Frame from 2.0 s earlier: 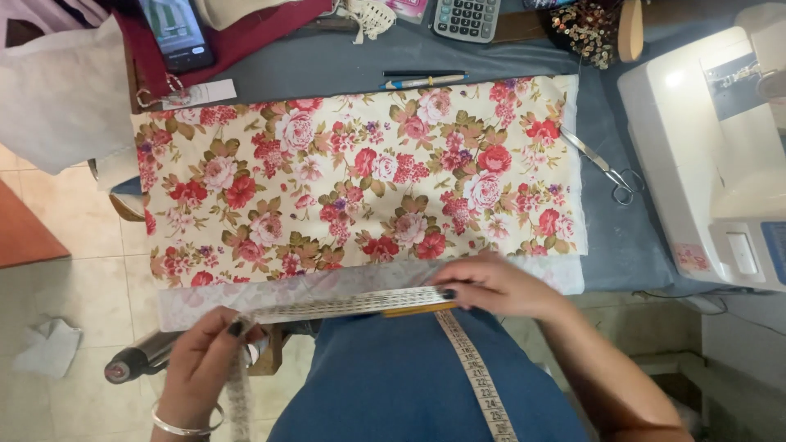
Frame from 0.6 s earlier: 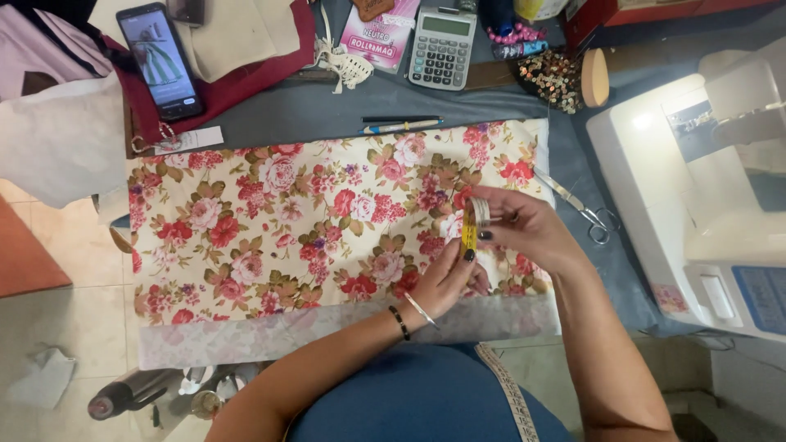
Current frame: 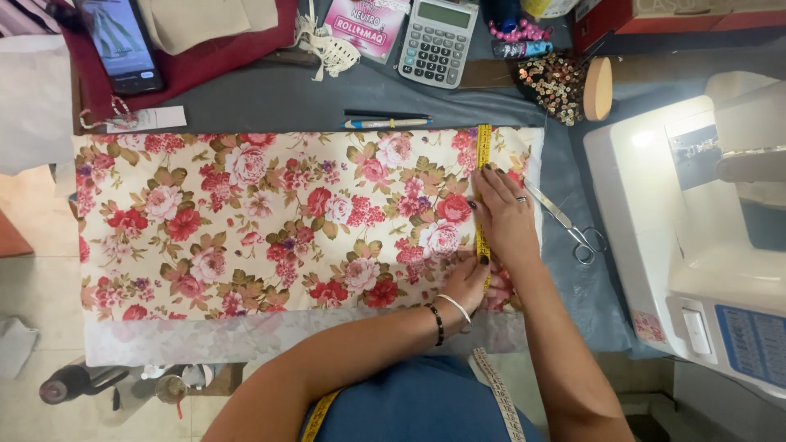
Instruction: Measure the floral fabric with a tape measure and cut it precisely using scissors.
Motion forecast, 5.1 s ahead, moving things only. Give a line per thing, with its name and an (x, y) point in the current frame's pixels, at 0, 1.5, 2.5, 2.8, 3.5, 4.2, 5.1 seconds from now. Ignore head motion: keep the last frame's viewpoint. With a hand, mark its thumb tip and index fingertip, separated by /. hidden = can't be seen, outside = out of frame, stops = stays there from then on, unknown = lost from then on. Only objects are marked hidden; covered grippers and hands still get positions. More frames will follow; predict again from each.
yellow and white tape measure: (481, 227) (480, 265) (327, 339) (261, 295) (249, 249) stops
left hand: (496, 258)/(500, 269) (489, 334)/(507, 372) (311, 349)/(326, 361) (214, 356)/(234, 358) (260, 329)/(267, 338) stops
right hand: (472, 200)/(472, 174) (479, 202)/(474, 178) (338, 333)/(338, 332) (306, 232)/(306, 236) (226, 205)/(237, 158) (230, 194)/(237, 142) (232, 192)/(236, 141)

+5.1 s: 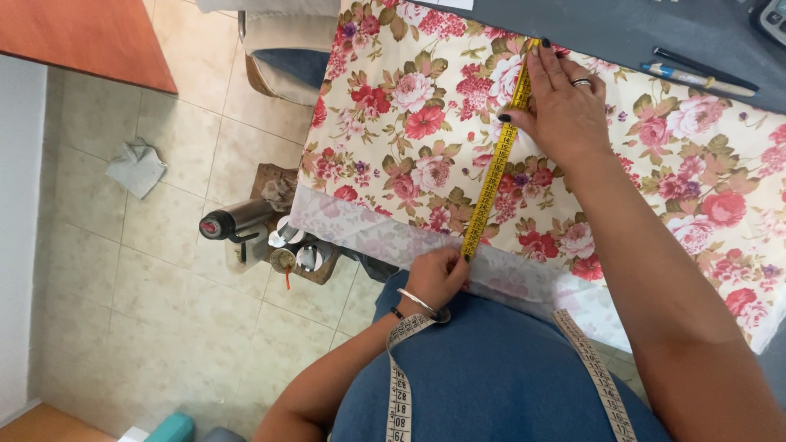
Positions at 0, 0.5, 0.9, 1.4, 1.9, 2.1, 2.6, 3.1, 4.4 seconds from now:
yellow and white tape measure: (495, 172) (501, 191) outside outside (573, 211) stops
floral fabric: (534, 160) (534, 160) (534, 160) (534, 160) (531, 172) (533, 175) (520, 176) stops
left hand: (467, 259)/(465, 274) (460, 300)/(477, 293) outside (387, 403)/(416, 395) (365, 217)/(377, 208) (370, 211)/(380, 205) (371, 208)/(378, 202) (378, 206)/(377, 203) (296, 184)/(313, 160)
right hand: (505, 109)/(532, 52) (528, 162)/(519, 114) outside (580, 398)/(564, 372) (538, 182)/(535, 166) (495, 114)/(494, 98) (444, 71)/(443, 84) (457, 237)/(449, 218) (499, 255)/(494, 248)

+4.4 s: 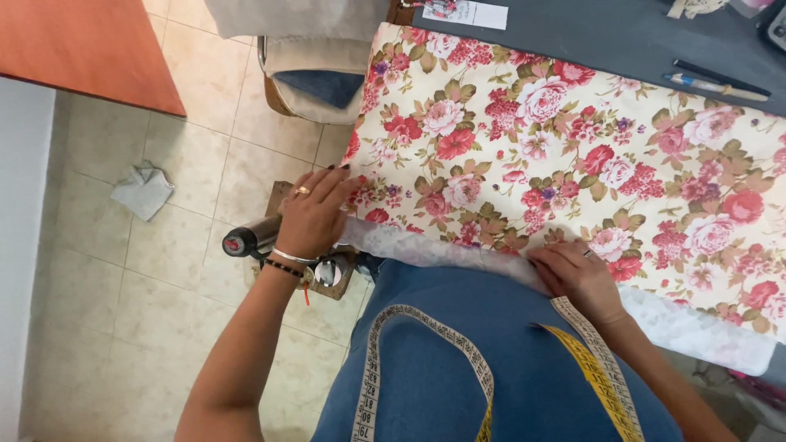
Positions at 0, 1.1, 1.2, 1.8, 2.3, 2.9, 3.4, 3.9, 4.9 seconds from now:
left hand: (342, 206)/(359, 183) (492, 55)/(497, 37) (484, 59)/(493, 34) (487, 59)/(488, 55) (490, 55)/(496, 55) (475, 44)/(487, 28) (470, 93)/(463, 34) (469, 93)/(461, 37) (486, 219)/(491, 177)
right hand: (540, 262)/(535, 255) (568, 57)/(579, 46) (550, 52)/(565, 39) (504, 69)/(509, 63) (512, 63)/(512, 57) (524, 61)/(532, 49) (570, 115)/(616, 64) (691, 138)/(755, 98) (629, 217)/(679, 168)

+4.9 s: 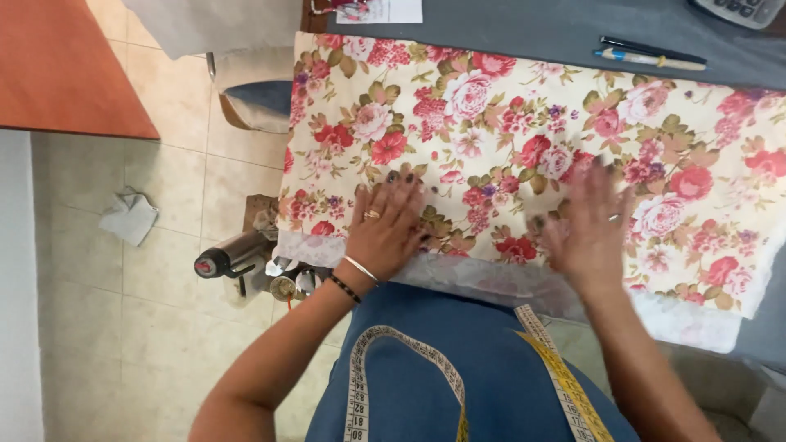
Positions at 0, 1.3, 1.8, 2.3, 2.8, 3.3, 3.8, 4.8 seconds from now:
yellow and white tape measure: (571, 390) (358, 400) (416, 179) (432, 166) (433, 159) (427, 176) (426, 178) (409, 186)
left hand: (420, 225)/(419, 182) (348, 437)/(392, 370) (404, 245)/(417, 243) (427, 220)/(439, 220) (430, 216)/(443, 221) (420, 259)/(428, 273) (421, 260)/(422, 279) (411, 269)/(415, 273)
right hand: (560, 210)/(599, 157) (367, 406)/(373, 400) (432, 101)/(434, 73) (440, 139)/(442, 99) (444, 120)/(448, 69) (439, 122)/(447, 65) (441, 123)/(446, 66) (427, 124)/(427, 119)

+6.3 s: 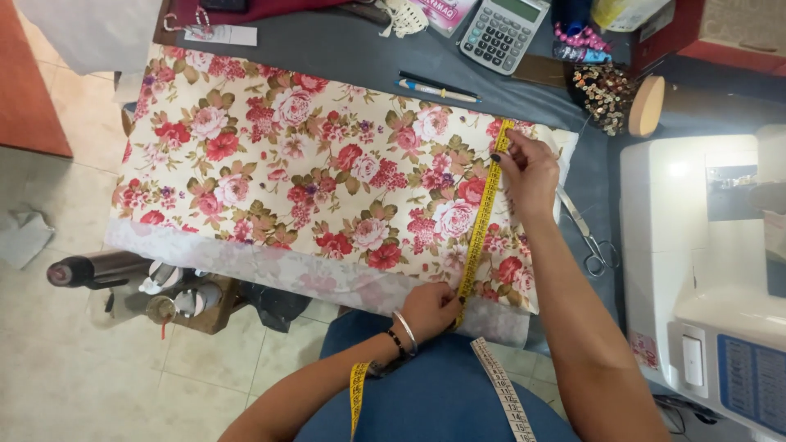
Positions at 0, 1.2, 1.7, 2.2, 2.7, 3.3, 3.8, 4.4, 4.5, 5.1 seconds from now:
yellow and white tape measure: (481, 225) (445, 267) (510, 422) stops
floral fabric: (338, 190) (338, 190) (338, 190) (329, 192) (355, 207) (380, 202) stops
metal scissors: (585, 233) (585, 233) (546, 241) (508, 301) (526, 358) (493, 366) (492, 362) (487, 363) (484, 364) (491, 356)
left hand: (459, 299)/(455, 304) (387, 341)/(376, 353) (444, 350)/(465, 336) (511, 341)/(510, 341) (510, 325)/(512, 344) (496, 334)/(502, 340) stops
right hand: (497, 154)/(510, 130) (589, 228)/(577, 204) (590, 272)/(596, 246) (592, 354)/(593, 338) (623, 373)/(615, 364) (593, 365)/(602, 356) (588, 354)/(595, 341) (583, 355)/(598, 342) (582, 357)/(594, 343) (587, 352)/(606, 339)

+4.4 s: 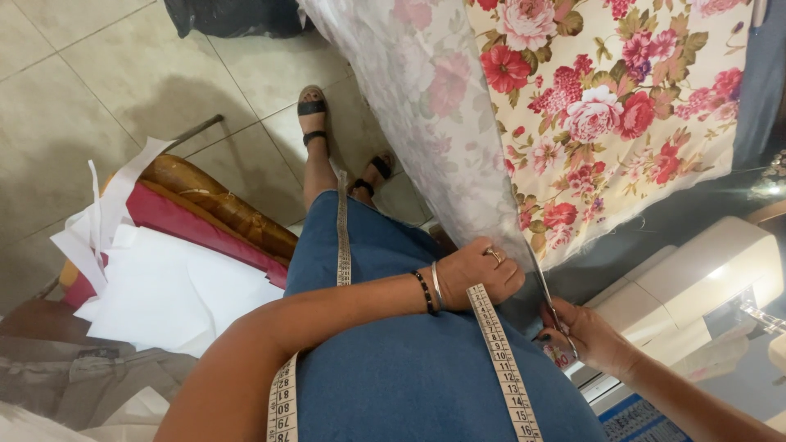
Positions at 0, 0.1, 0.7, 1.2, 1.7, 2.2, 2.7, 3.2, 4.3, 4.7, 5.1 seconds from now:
floral fabric: (540, 18) (542, 19) (540, 20) (540, 15) (538, 12) outside outside outside stops
metal scissors: (548, 298) (546, 297) (548, 293) (541, 276) (541, 270) (536, 256) (533, 255) (530, 239) (525, 217) (522, 200) (521, 198)
right hand: (541, 333)/(550, 330) (541, 335)/(544, 327) (539, 331)/(556, 332) (530, 318)/(541, 312) (531, 313)/(547, 311) (525, 297)/(534, 287) (528, 296)/(542, 296) (519, 277)/(531, 274) (512, 259)/(527, 259) (512, 237)/(530, 238) (510, 237)/(531, 239)

